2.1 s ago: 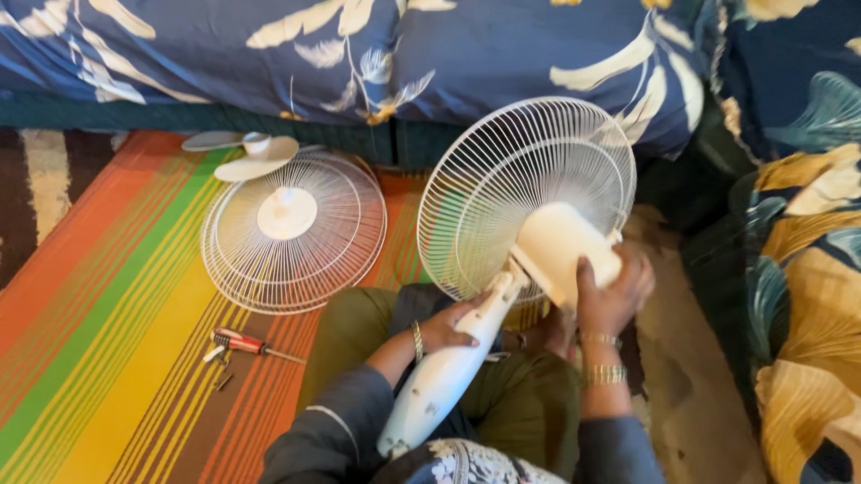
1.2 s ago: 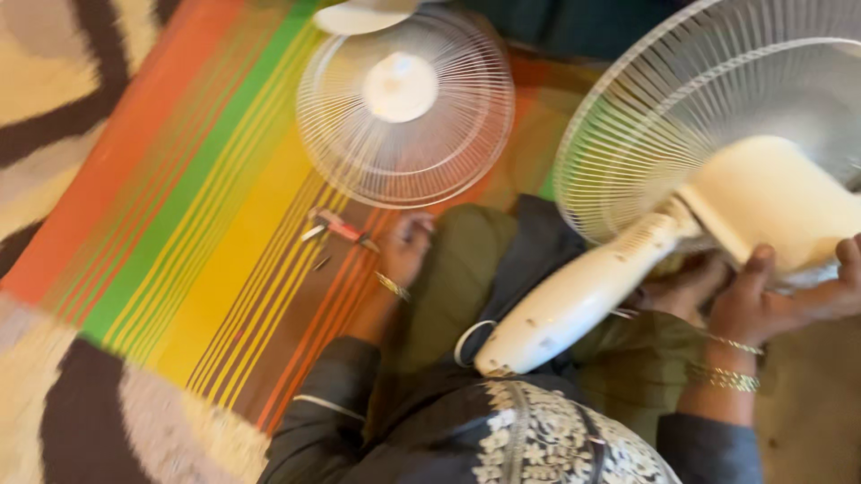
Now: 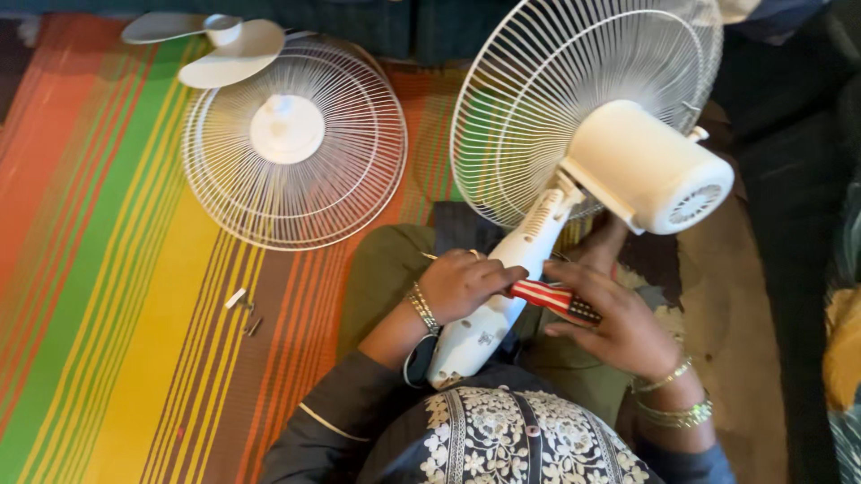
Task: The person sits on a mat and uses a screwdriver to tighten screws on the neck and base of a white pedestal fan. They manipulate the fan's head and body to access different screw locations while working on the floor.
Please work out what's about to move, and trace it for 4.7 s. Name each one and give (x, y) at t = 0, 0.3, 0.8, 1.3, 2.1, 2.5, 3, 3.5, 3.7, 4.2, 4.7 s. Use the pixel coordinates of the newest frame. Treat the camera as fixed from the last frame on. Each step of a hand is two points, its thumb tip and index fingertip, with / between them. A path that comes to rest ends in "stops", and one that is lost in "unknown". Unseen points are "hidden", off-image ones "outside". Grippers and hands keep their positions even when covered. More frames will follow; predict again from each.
white fan with rear grille, motor and neck: (592, 159) (601, 147) (605, 140) (618, 135) (614, 138) (613, 136) (609, 141) (605, 143) stops
screwdriver with stars-and-stripes handle: (527, 290) (631, 262) (640, 178) (625, 163) (648, 151) (629, 169) (690, 148) (651, 192) (660, 179) (656, 187) (634, 194)
left hand: (503, 296)/(520, 272) (505, 239)/(490, 210) (525, 269)/(528, 239) (530, 276)/(536, 239) (524, 271)/(530, 234) (525, 270)/(531, 233) (520, 266)/(525, 231) stops
right hand: (551, 328)/(550, 273) (640, 322)/(657, 293) (655, 272)/(660, 235) (639, 256)/(642, 229) (635, 246)/(678, 220) (681, 245)/(639, 209) (648, 232)/(675, 195) (622, 226)/(674, 217) (646, 244)/(627, 206) (626, 251)/(641, 204) (621, 234)/(643, 215)

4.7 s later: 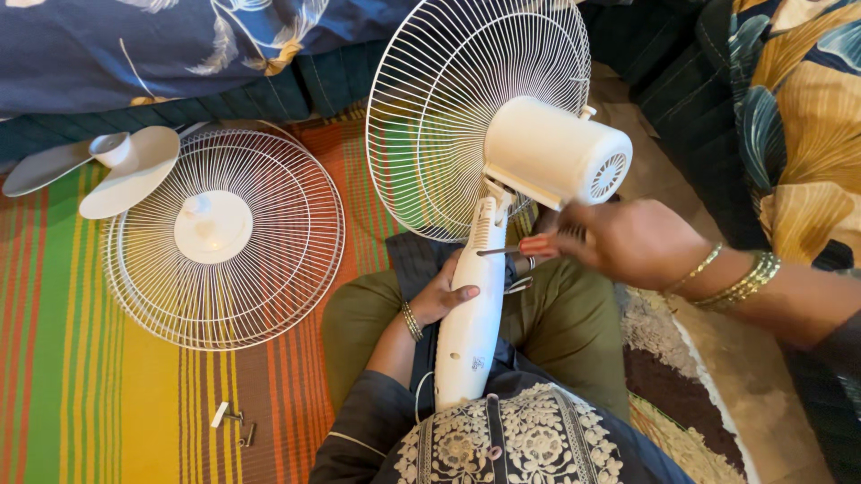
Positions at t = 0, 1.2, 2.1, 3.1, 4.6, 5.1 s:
white fan with rear grille, motor and neck: (509, 153) (519, 144) (514, 143) (520, 151) (518, 199) (499, 182)
screwdriver with stars-and-stripes handle: (535, 246) (546, 247) (530, 241) (538, 241) (492, 231) (518, 257)
left hand: (476, 290)/(474, 250) (484, 290)/(481, 248) (483, 287)/(481, 248) (477, 285)/(470, 257) (452, 401)/(412, 331) (476, 402)/(419, 336)
right hand: (557, 248)/(572, 218) (613, 241)/(573, 232) (554, 249)/(566, 227) (580, 189)/(573, 187) (646, 263)/(678, 239) (565, 274)/(543, 249)

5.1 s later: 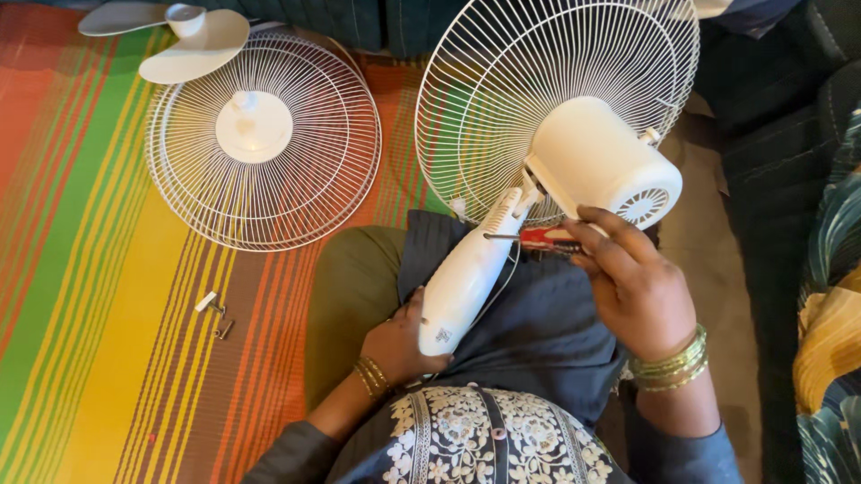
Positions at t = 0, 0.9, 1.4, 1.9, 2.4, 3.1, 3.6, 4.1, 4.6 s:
white fan with rear grille, motor and neck: (552, 153) (558, 170) stops
screwdriver with stars-and-stripes handle: (538, 238) (552, 228) (547, 229) (564, 222) (556, 221) (548, 226) (542, 224) (533, 222) (539, 229)
left hand: (446, 362)/(415, 286) (569, 255)/(564, 219) (558, 260)/(566, 239) (557, 252)/(580, 250) (554, 254)/(570, 247) (544, 260)/(559, 254) (559, 261)/(567, 233) (553, 253)/(560, 217) (547, 259)/(561, 226)
right hand: (582, 257)/(571, 225) (554, 231)/(592, 226) (570, 251)/(558, 212) (559, 221)/(598, 210) (575, 249)/(582, 207) (567, 245)/(564, 208) (543, 246)/(543, 198) (548, 242)/(572, 202) (572, 256)/(543, 237)

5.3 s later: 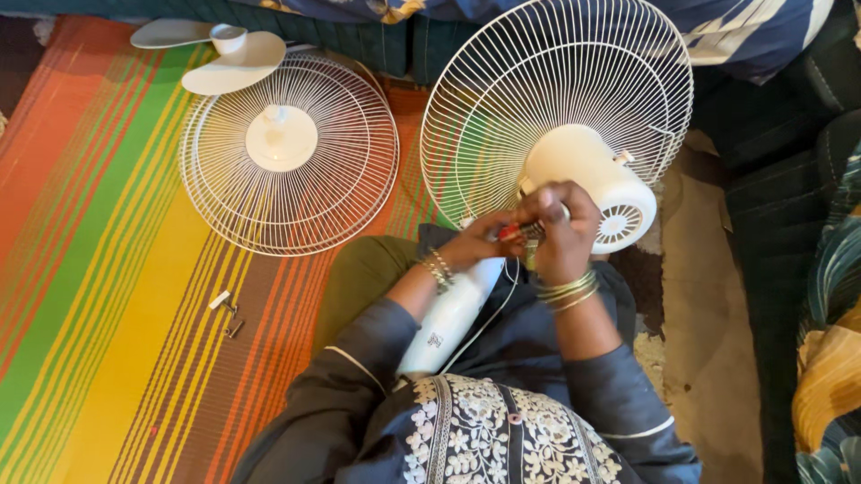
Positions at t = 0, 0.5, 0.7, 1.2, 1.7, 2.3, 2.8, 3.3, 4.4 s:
white fan with rear grille, motor and neck: (545, 175) (543, 186) (545, 185) (543, 187) (549, 191) (545, 186) (548, 191) (539, 210) (539, 210)
screwdriver with stars-and-stripes handle: (510, 233) (510, 250) (517, 252) (520, 246) (527, 250) (524, 238) (659, 259) (575, 307) (572, 296)
left hand: (517, 252)/(528, 222) (478, 260)/(496, 243) (481, 260)/(500, 236) (485, 260)/(498, 240) (491, 253)/(501, 240) (490, 251)/(499, 238) (493, 255)/(501, 243) (391, 256)/(396, 236) (239, 319)/(234, 319)
right hand: (555, 196)/(539, 209) (565, 238)/(550, 248) (582, 217)/(570, 227) (537, 272)/(520, 208) (546, 266)/(562, 229) (534, 219)/(579, 221) (744, 281)/(748, 297) (630, 309)/(604, 332) (623, 303)/(603, 323)

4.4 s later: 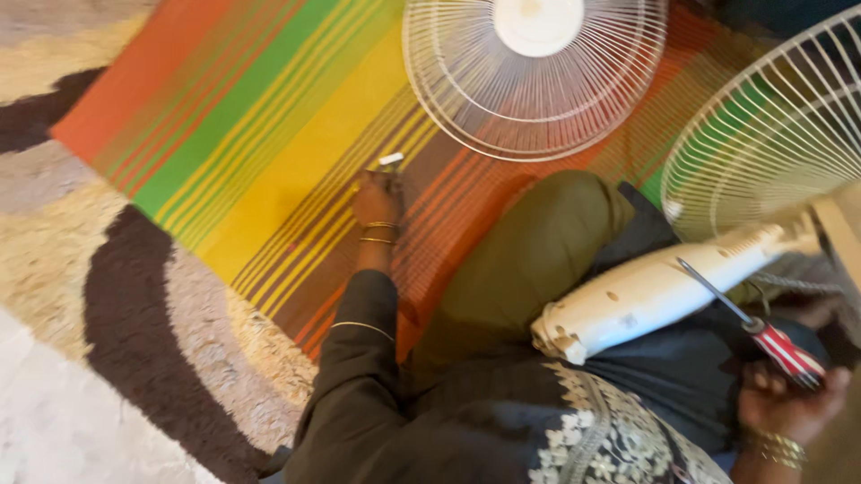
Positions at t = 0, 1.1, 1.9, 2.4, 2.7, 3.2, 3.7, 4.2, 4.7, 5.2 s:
white fan with rear grille, motor and neck: (821, 229) (821, 229) (821, 229) (821, 229) (821, 229) (821, 229) (855, 224) (823, 187) (824, 186) (833, 215)
screwdriver with stars-and-stripes handle: (767, 336) (789, 381) (775, 400) (771, 414) (768, 417) (705, 404) (720, 397) (750, 394) (594, 331) (594, 331)
left hand: (395, 184)/(390, 181) (590, 279)/(595, 275) (606, 296)/(612, 282) (614, 309)/(609, 296) (607, 311)/(594, 297) (580, 300)/(580, 283) (597, 276)/(597, 276) (599, 326)/(591, 234) (613, 313)/(600, 250) (675, 277)/(682, 243)
right hand: (843, 379)/(792, 384) (858, 420)/(796, 395) (855, 437)/(794, 411) (857, 444)/(795, 416) (855, 444)/(791, 417) (819, 432)/(757, 404) (829, 411)/(765, 393) outside/(811, 359) (642, 304)/(719, 288) (604, 306)/(702, 290)

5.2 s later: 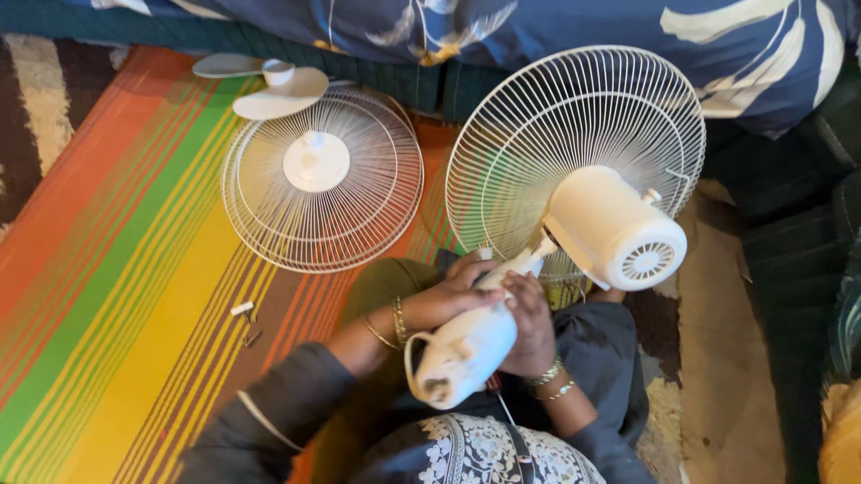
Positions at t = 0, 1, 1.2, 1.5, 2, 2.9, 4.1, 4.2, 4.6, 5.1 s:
white fan with rear grille, motor and neck: (565, 218) (558, 205) (552, 206) (556, 207) (560, 211) (543, 220) (481, 238) (470, 238) (445, 225) (442, 227)
left hand: (498, 297)/(502, 272) (479, 298)/(488, 308) (450, 304)/(465, 287) (475, 335)/(459, 290) (482, 340)/(467, 296) (485, 369)/(483, 308) (407, 372)/(438, 355) (405, 363)/(422, 358) (412, 364)/(432, 365) (396, 386)/(420, 395)
right hand: (472, 342)/(508, 297) (472, 340)/(505, 308) (455, 355)/(455, 312) (576, 307)/(582, 288) (595, 254)/(574, 245) (615, 228)/(591, 220) (654, 191)/(647, 197) (590, 177)/(581, 183) (409, 127)/(412, 140) (386, 144)/(400, 144)

